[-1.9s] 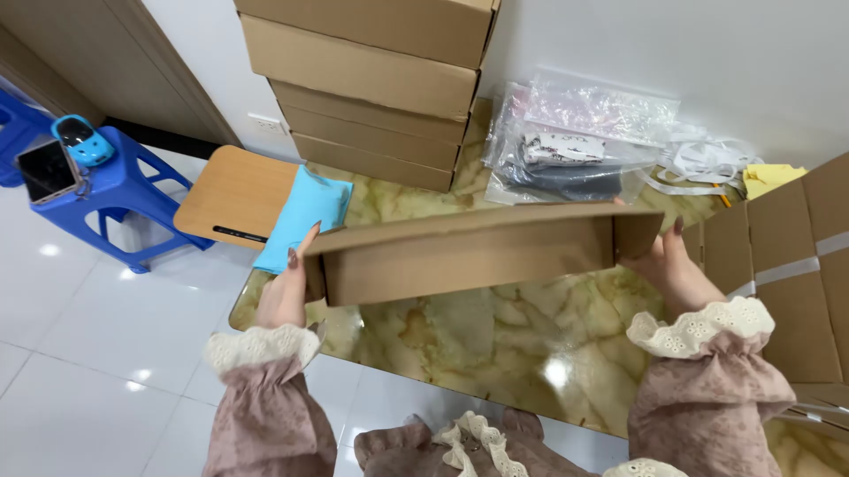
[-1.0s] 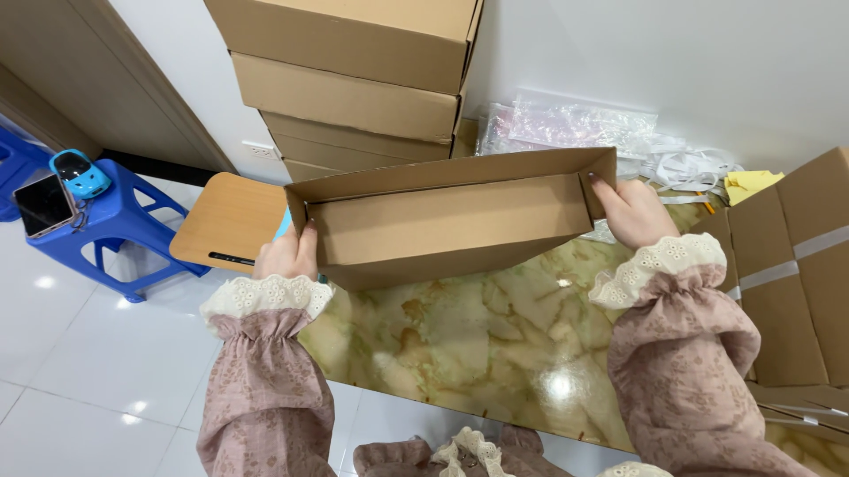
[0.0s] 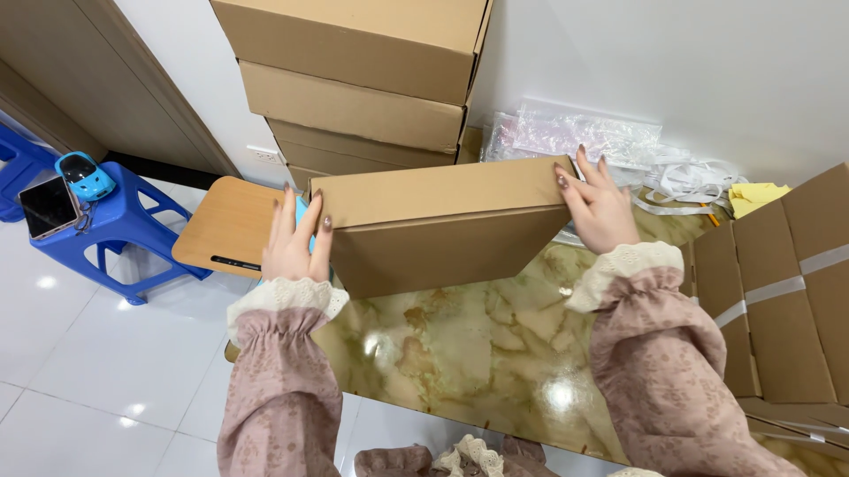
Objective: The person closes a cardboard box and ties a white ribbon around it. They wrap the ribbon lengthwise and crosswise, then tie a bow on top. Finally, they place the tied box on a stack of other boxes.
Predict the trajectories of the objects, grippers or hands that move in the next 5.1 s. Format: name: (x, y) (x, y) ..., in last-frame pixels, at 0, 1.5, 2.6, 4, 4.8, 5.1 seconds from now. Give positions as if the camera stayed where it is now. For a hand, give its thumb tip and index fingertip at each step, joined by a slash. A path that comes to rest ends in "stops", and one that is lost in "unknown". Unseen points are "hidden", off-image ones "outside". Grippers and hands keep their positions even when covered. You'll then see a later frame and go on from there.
brown cardboard mailer box: (444, 228) (453, 299) (434, 293) (447, 253) (448, 294) (448, 294)
long white ribbon: hidden hidden hidden (680, 161) (545, 244) (503, 261)
left hand: (325, 222)/(321, 193) (364, 341)/(322, 303) (496, 289)/(480, 251) (535, 233)/(520, 208) (542, 257)/(546, 266) (491, 272)/(489, 289)
right hand: (564, 185)/(553, 169) (557, 331)/(592, 264) (529, 296)/(532, 277) (667, 176)/(667, 182) (552, 285)/(558, 286) (555, 276)/(558, 238)

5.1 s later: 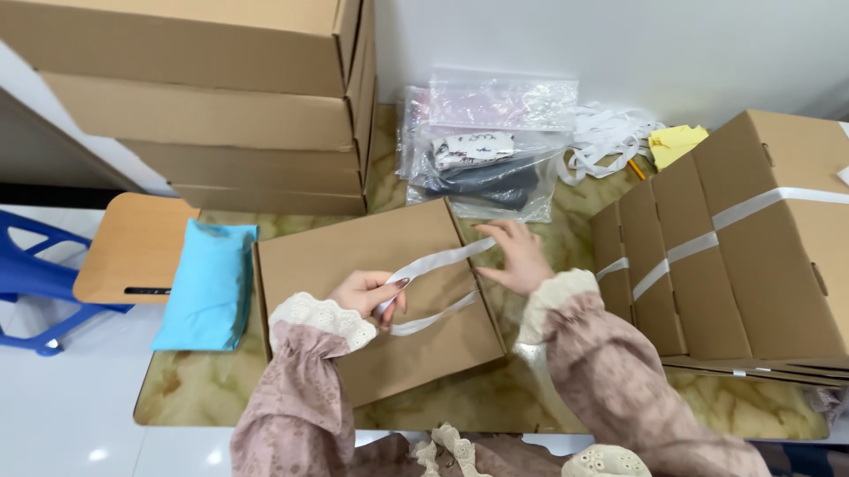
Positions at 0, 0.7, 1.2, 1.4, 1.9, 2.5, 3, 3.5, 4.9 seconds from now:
long white ribbon: (418, 269) (354, 317) (378, 303) (339, 295) (393, 312) (378, 297) (354, 311) (396, 316) (361, 318)
left hand: (403, 287)/(404, 305) (307, 304)/(286, 273) (323, 307)/(322, 327) (222, 306)/(224, 323) (388, 297)/(399, 280) (298, 318)/(306, 330) (230, 342)/(223, 330) (380, 320)/(382, 335) (193, 371)/(193, 388)
right hand: (477, 272)/(475, 231) (377, 321)/(388, 325) (424, 305)/(427, 312) (456, 283)/(462, 292) (398, 313)/(399, 318) (456, 284)/(455, 291) (452, 280)/(457, 285) (403, 321)/(404, 322) (521, 265)/(521, 267)

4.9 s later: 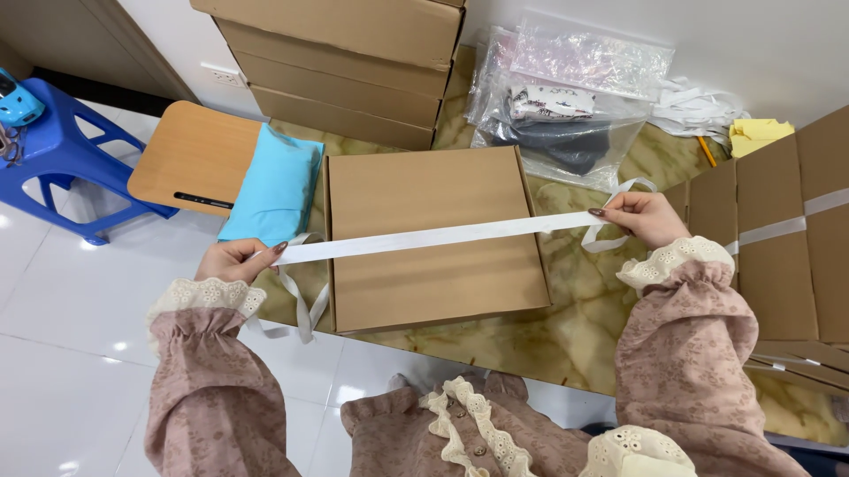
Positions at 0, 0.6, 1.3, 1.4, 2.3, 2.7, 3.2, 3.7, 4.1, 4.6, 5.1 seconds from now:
brown cardboard mailer box: (435, 238) (435, 238) (437, 239) (437, 243) (472, 320) (473, 314) (473, 314) (473, 314) (476, 314) (488, 303) (494, 221)
long white ribbon: (438, 236) (432, 205) (428, 164) (429, 168) (472, 228) (473, 201) (474, 210) (341, 208) stops
left hand: (281, 252)/(278, 267) (290, 204)/(284, 219) (325, 152)/(328, 169) (328, 153)/(332, 170) (373, 174)/(371, 189) (359, 186)/(354, 193) (365, 197)/(354, 184) (367, 262)/(359, 248) (388, 317)/(376, 282) (406, 310)/(380, 272) (418, 221)/(392, 204)
right hand: (601, 215)/(600, 217) (583, 192)/(587, 194) (523, 139)/(526, 145) (525, 142)/(527, 148) (589, 207)/(593, 213) (586, 209)/(589, 211) (579, 218)/(589, 209) (589, 286)/(598, 273) (566, 321)/(567, 313) (588, 319)/(600, 304) (572, 209)/(591, 195)

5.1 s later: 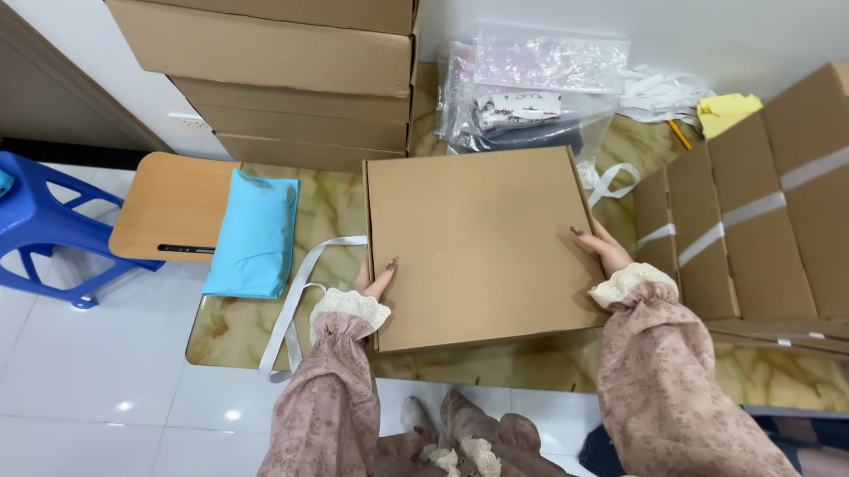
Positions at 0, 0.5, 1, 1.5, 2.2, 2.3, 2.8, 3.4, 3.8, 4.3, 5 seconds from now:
brown cardboard mailer box: (480, 248) (474, 244) (464, 252) stops
long white ribbon: (325, 246) (325, 246) (305, 279) (302, 281) (286, 249) (293, 232) (347, 165) (484, 138) (526, 181) (524, 167) (518, 180)
left hand: (401, 262)/(374, 245) (372, 252)/(363, 261) (278, 320)/(264, 333) (300, 329)/(290, 333) (237, 285)/(227, 289) (227, 270)/(220, 277) (248, 195)/(243, 205) (318, 158)/(291, 151) (405, 225)/(408, 210) (442, 224)/(439, 238) (470, 228)/(467, 245)
right hand: (556, 230)/(573, 210) (549, 214)/(568, 191) (469, 200)/(460, 188) (339, 272)/(320, 251) (323, 223)/(320, 219) (345, 204)/(342, 199) (433, 159)/(439, 159) (627, 125)/(629, 145) (679, 135)/(678, 139) (711, 38)/(701, 42) (662, 87)/(654, 109)

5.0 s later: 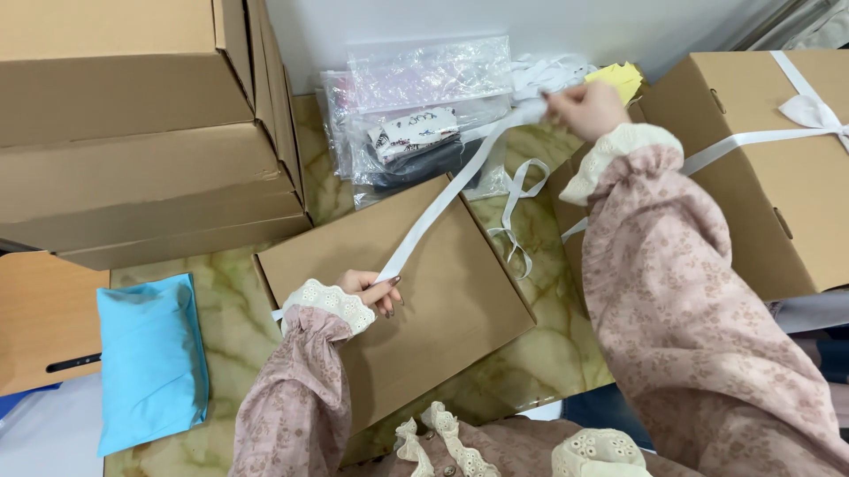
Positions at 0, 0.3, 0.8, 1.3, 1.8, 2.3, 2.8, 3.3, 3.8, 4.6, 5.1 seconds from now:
long white ribbon: (431, 216) (419, 225) (416, 224) (415, 223) (404, 239) (368, 261) (315, 253) (373, 256) (366, 252) (389, 261) (396, 263)
left hand: (394, 283)/(396, 301) (392, 282)/(396, 297) (388, 283)/(394, 292) (378, 271)/(386, 279) (373, 276)/(382, 282) (306, 270)/(323, 267) (252, 233)/(269, 219) (343, 262)/(354, 256) (326, 216)/(353, 208) (300, 302)/(304, 307) (334, 284)/(334, 291)
right hand: (545, 98)/(543, 119) (526, 214)/(530, 218) (507, 229)/(509, 227) (572, 145)/(572, 147) (527, 149)/(530, 155) (384, 234)/(386, 230) (317, 287)/(314, 280) (312, 284)/(304, 277) (363, 252)/(354, 279) (486, 170)/(470, 204) (471, 176)/(457, 211)

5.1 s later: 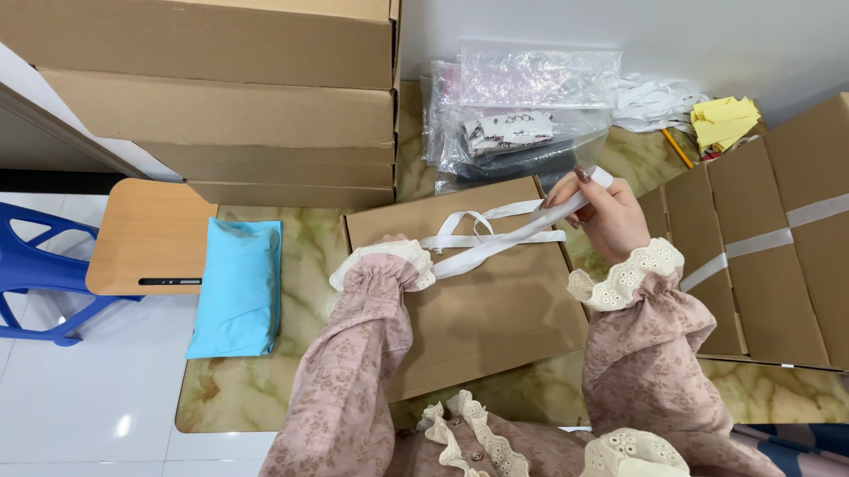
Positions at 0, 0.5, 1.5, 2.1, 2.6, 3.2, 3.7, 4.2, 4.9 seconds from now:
long white ribbon: (478, 245) (454, 232) (420, 266) (431, 268) (434, 268) (413, 297) (443, 301) (461, 306) (498, 305)
left hand: (409, 255)/(407, 262) (353, 241)/(356, 243) (211, 344)/(215, 342) (337, 304)/(317, 288) (362, 298)/(348, 308) (394, 348)/(391, 352) (453, 396)/(452, 405) (479, 412)/(483, 423) (483, 304)/(480, 303)
right hand: (579, 172)/(556, 204) (604, 148)/(581, 176) (555, 17)/(537, 39) (492, 215)/(493, 215) (472, 292)/(467, 297) (405, 319)/(400, 325) (440, 336)/(445, 341) (462, 347)/(465, 348) (503, 344)/(497, 355)

